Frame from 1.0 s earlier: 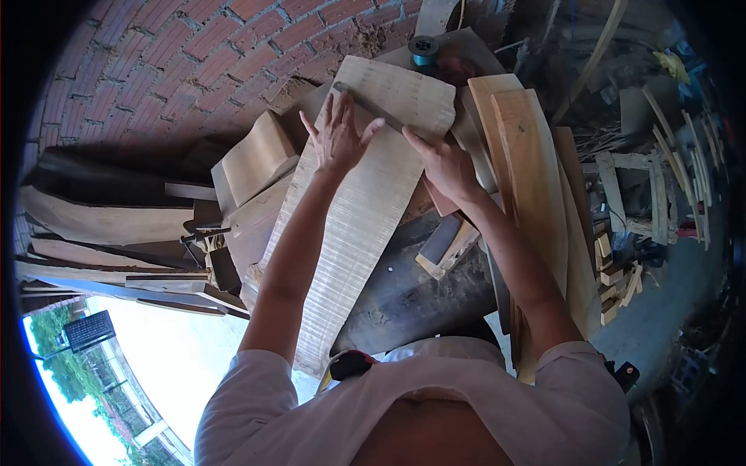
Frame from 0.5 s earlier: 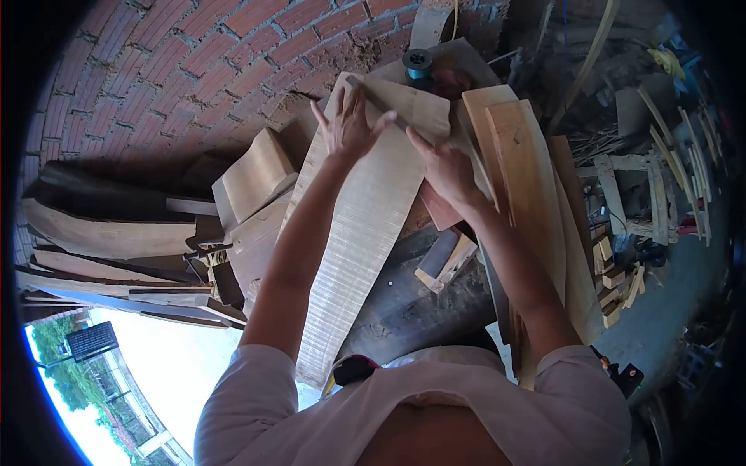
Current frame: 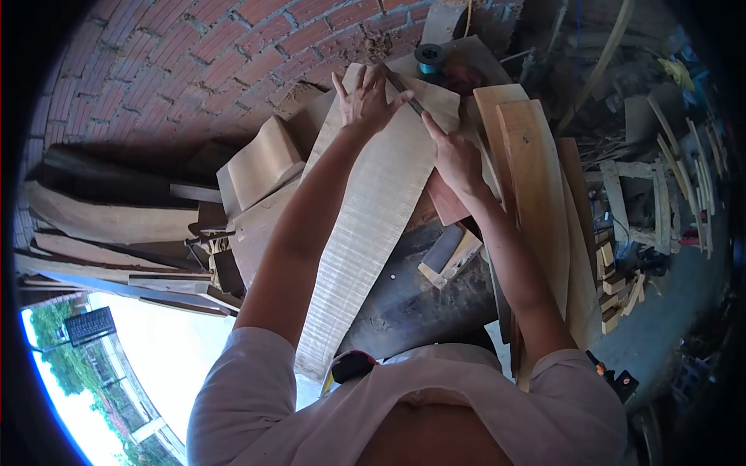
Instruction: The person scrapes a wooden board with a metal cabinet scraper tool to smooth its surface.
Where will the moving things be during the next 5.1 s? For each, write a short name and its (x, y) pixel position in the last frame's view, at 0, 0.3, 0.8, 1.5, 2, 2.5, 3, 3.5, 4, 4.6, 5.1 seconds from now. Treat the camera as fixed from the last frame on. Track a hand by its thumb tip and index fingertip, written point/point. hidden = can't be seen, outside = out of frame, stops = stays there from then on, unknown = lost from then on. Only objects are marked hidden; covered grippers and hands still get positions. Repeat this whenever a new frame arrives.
long flat metal scraper: (406, 93) (355, 205) (328, 205) (331, 205) (332, 173) (336, 154) (340, 144) (351, 143) (361, 141) (373, 115) (379, 88)
left hand: (412, 100)/(379, 72) (363, 224)/(331, 191) (336, 218)/(303, 196) (343, 217)/(307, 195) (343, 180)/(308, 162) (347, 163)/(314, 144) (348, 159)/(314, 137) (362, 160)/(324, 135) (371, 162)/(334, 131) (384, 131)/(347, 105) (389, 98)/(352, 74)
right hand: (440, 142)/(428, 114) (413, 250)/(392, 227) (388, 239)/(361, 217) (387, 238)/(365, 219) (387, 209)/(365, 185) (394, 191)/(374, 164) (393, 182)/(376, 159) (407, 180)/(389, 157) (417, 179)/(398, 158) (430, 160)/(410, 139) (430, 129)/(409, 105)

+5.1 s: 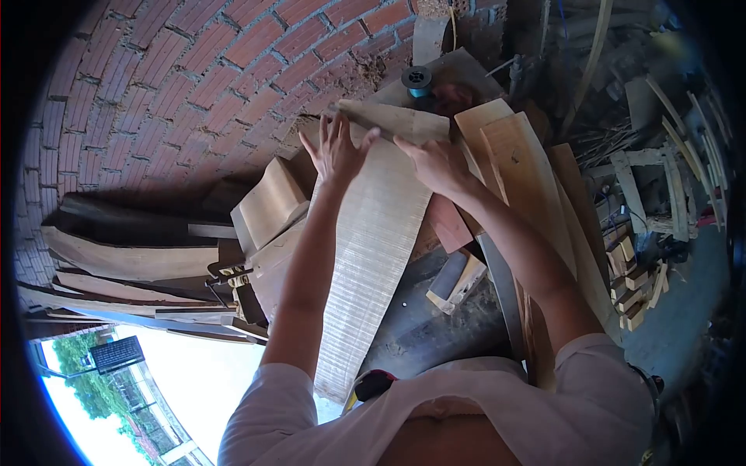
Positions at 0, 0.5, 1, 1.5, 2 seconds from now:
long flat metal scraper: (366, 123) (371, 108) (397, 123) (405, 114) (419, 119)
left hand: (378, 133)/(340, 112) (384, 109)/(343, 88) (411, 126)/(370, 98) (433, 136)/(389, 100) (427, 121)/(388, 89)
right hand: (421, 158)/(398, 137) (415, 145)/(395, 124) (435, 171)/(420, 145) (442, 181)/(433, 150) (450, 171)/(448, 141)

